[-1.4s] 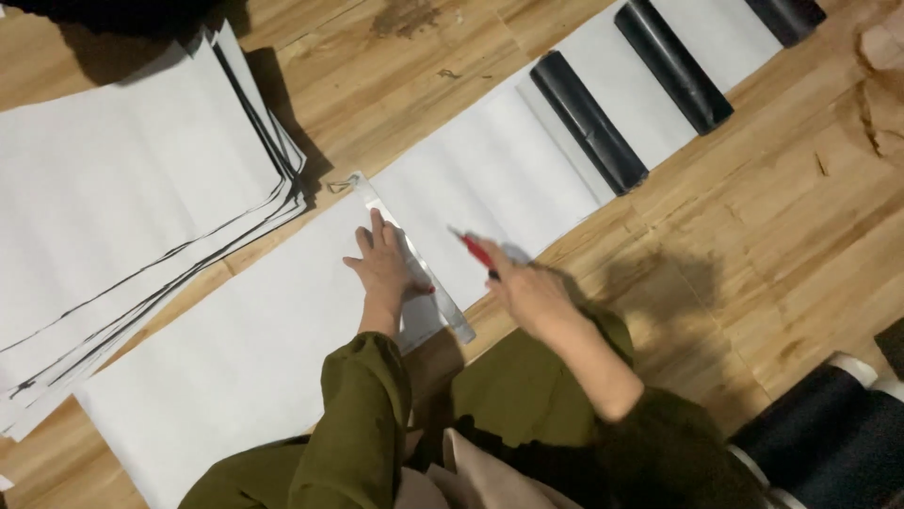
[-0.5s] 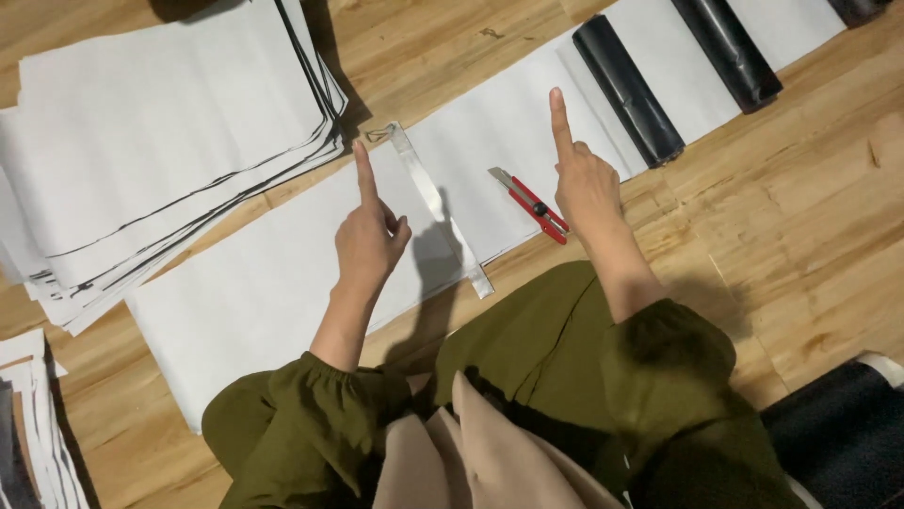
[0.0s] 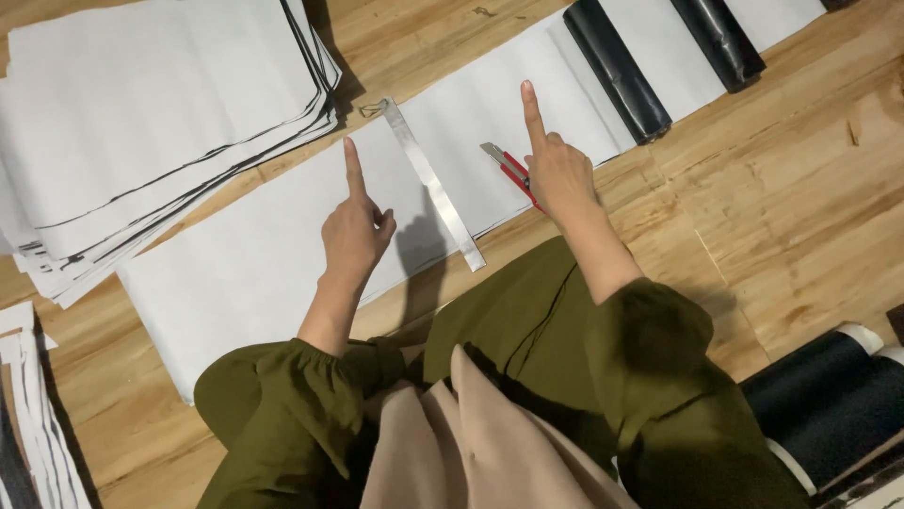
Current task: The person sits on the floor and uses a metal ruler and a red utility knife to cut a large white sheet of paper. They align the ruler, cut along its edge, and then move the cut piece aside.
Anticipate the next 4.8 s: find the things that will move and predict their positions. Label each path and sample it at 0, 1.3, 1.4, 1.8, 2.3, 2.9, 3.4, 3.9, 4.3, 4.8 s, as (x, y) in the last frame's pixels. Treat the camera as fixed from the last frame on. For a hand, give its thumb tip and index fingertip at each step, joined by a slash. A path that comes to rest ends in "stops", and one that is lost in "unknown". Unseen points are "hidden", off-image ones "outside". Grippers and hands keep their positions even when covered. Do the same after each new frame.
red utility knife: (516, 173) (449, 119) (436, 114) (410, 108) (405, 109) (437, 171) (469, 222) (406, 101) (402, 106) (439, 176)
left hand: (385, 218)/(349, 149) (428, 187)/(403, 131) (428, 189)/(403, 132) (413, 192)/(401, 133) (428, 189)/(401, 134) (420, 185)/(400, 131) (427, 188)/(399, 132) (428, 191)/(398, 137) (428, 190)/(398, 133) (420, 187)/(399, 132)
right hand: (529, 162)/(529, 92) (447, 150)/(465, 133) (435, 147)/(446, 120) (419, 146)/(411, 110) (419, 143)/(407, 112) (458, 213)/(442, 179) (490, 251)/(471, 224) (417, 137)/(410, 104) (414, 140)/(405, 109) (454, 216)/(443, 184)

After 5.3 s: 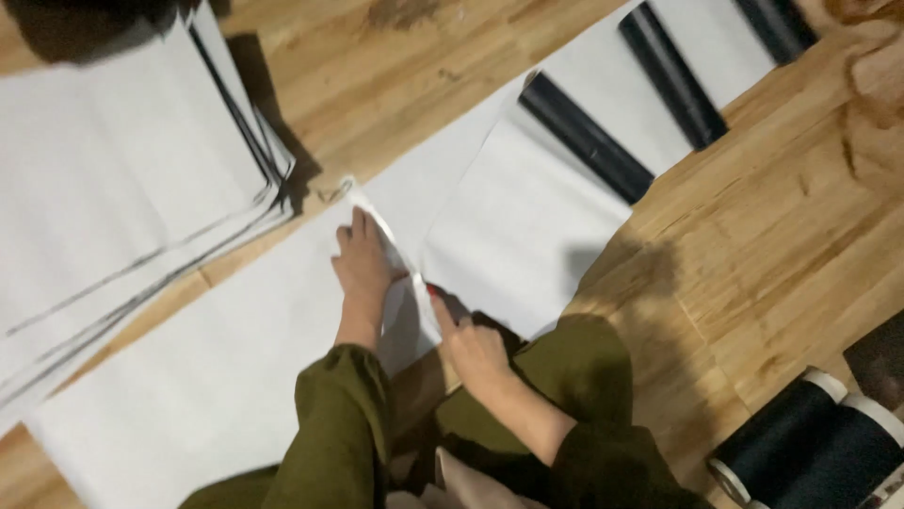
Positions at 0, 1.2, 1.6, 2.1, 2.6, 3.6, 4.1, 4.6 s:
red utility knife: (434, 294) (373, 192) (392, 226) (442, 299) (412, 257) (403, 247) (411, 259) (379, 195)
left hand: (403, 269)/(367, 207) (381, 268)/(365, 209) (382, 270)/(366, 208) (403, 268)/(366, 208) stops
right hand: (449, 332)/(438, 291) (387, 225)/(376, 188) (410, 262)/(398, 228) (458, 342)/(448, 303) (430, 300)/(419, 265) (424, 284)/(410, 249) (428, 300)/(418, 265) (395, 229)/(384, 192)

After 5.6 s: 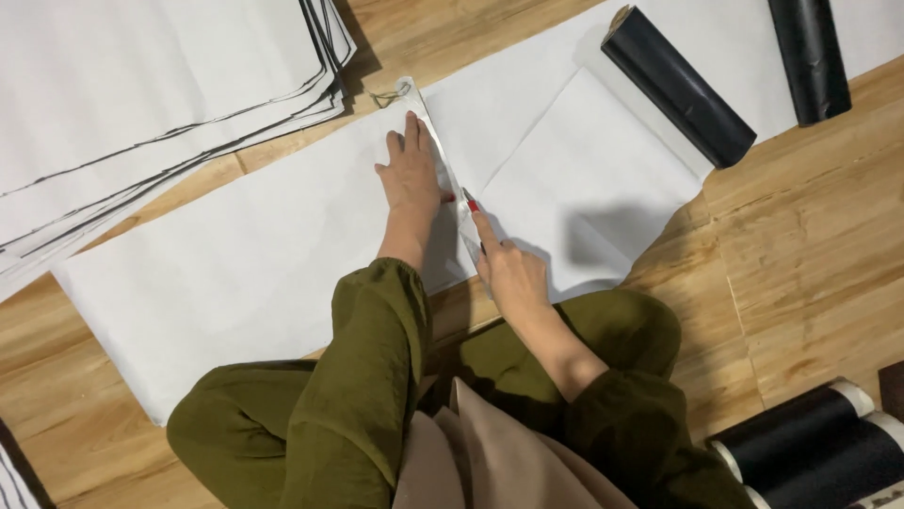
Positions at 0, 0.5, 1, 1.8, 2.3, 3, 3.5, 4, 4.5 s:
red utility knife: (473, 208) (465, 167) (430, 111) (458, 164) (438, 124) (449, 153) (454, 170) (474, 211) (798, 310)
metal ruler: (451, 181) (451, 192) (454, 195) (450, 199) (451, 193) (445, 194) (448, 192) (450, 189) (421, 177)
layered white paper sheets: (254, 254) (254, 254) (254, 254) (254, 254) (254, 254) (254, 254) (254, 254) (254, 254) (282, 263)
left hand: (444, 202)/(418, 129) (441, 205)/(419, 129) (442, 203)/(418, 130) (445, 203)/(417, 129) (440, 200)/(416, 130) (436, 203)/(416, 130) (423, 198)/(415, 131) (444, 201)/(419, 129) (251, 285)/(175, 267)
right hand: (484, 256)/(477, 214) (468, 209)/(461, 159) (442, 153)/(437, 111) (464, 202)/(460, 159) (448, 167)/(444, 130) (459, 197)/(452, 155) (461, 215)/(456, 175) (484, 251)/(477, 211) (749, 311)/(777, 265)

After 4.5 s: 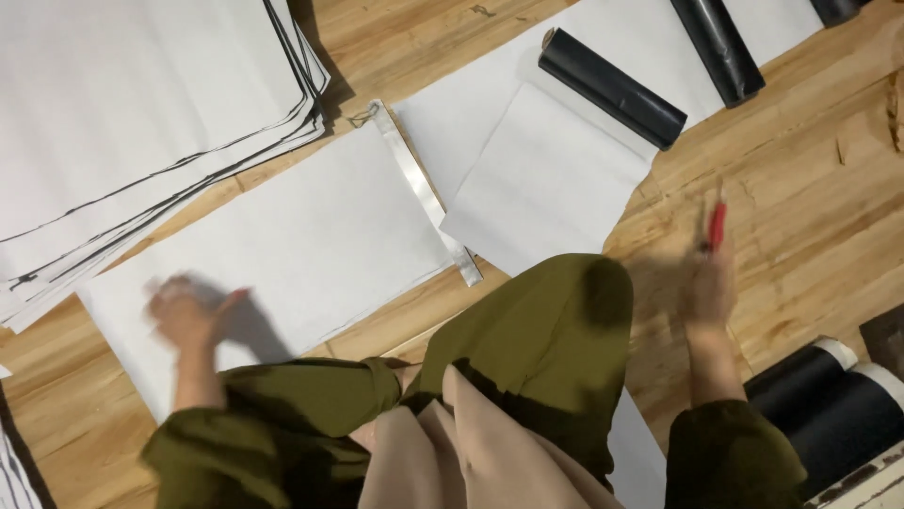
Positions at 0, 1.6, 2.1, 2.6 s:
red utility knife: (716, 226) (689, 311) stops
layered white paper sheets: (275, 262) (44, 380) (49, 415) (48, 118)
right hand: (684, 242)/(703, 201) (328, 321)/(346, 306) (330, 296)/(330, 289) (332, 108)/(339, 91)

